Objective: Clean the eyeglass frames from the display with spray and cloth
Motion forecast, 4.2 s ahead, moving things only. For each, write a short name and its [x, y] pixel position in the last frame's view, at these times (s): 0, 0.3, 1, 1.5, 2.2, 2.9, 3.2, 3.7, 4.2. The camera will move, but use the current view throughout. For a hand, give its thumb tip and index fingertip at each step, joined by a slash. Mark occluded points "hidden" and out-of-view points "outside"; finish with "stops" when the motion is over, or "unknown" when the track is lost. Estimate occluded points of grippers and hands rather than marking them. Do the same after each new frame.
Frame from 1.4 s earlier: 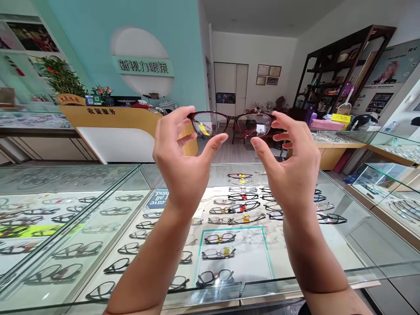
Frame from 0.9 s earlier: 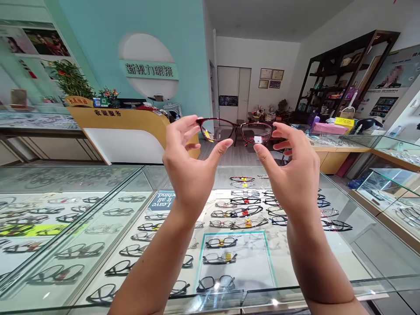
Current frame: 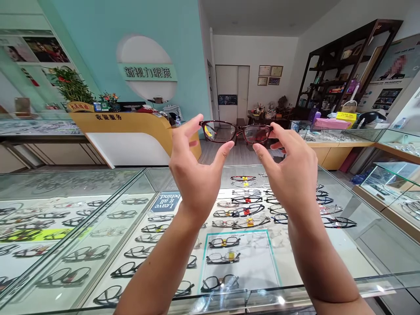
left hand: [235, 144]/[205, 117] [235, 143]/[204, 118] [236, 144]/[202, 120] [236, 144]/[203, 120] [232, 140]/[200, 122] [234, 143]/[199, 120] [236, 147]/[200, 118] [238, 148]/[202, 119] [241, 152]/[195, 120]
right hand: [257, 143]/[262, 125] [257, 143]/[263, 124] [253, 144]/[263, 120] [254, 144]/[265, 120] [259, 141]/[264, 117] [256, 142]/[258, 128] [256, 143]/[267, 119] [259, 144]/[270, 118] [256, 146]/[266, 120]

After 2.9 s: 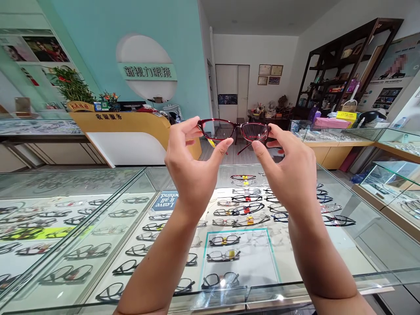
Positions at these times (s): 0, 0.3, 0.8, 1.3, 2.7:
left hand: [234, 142]/[200, 119] [236, 146]/[201, 117] [238, 147]/[202, 118] [241, 151]/[196, 119] [236, 143]/[197, 117]
right hand: [255, 141]/[258, 127] [256, 142]/[267, 118] stops

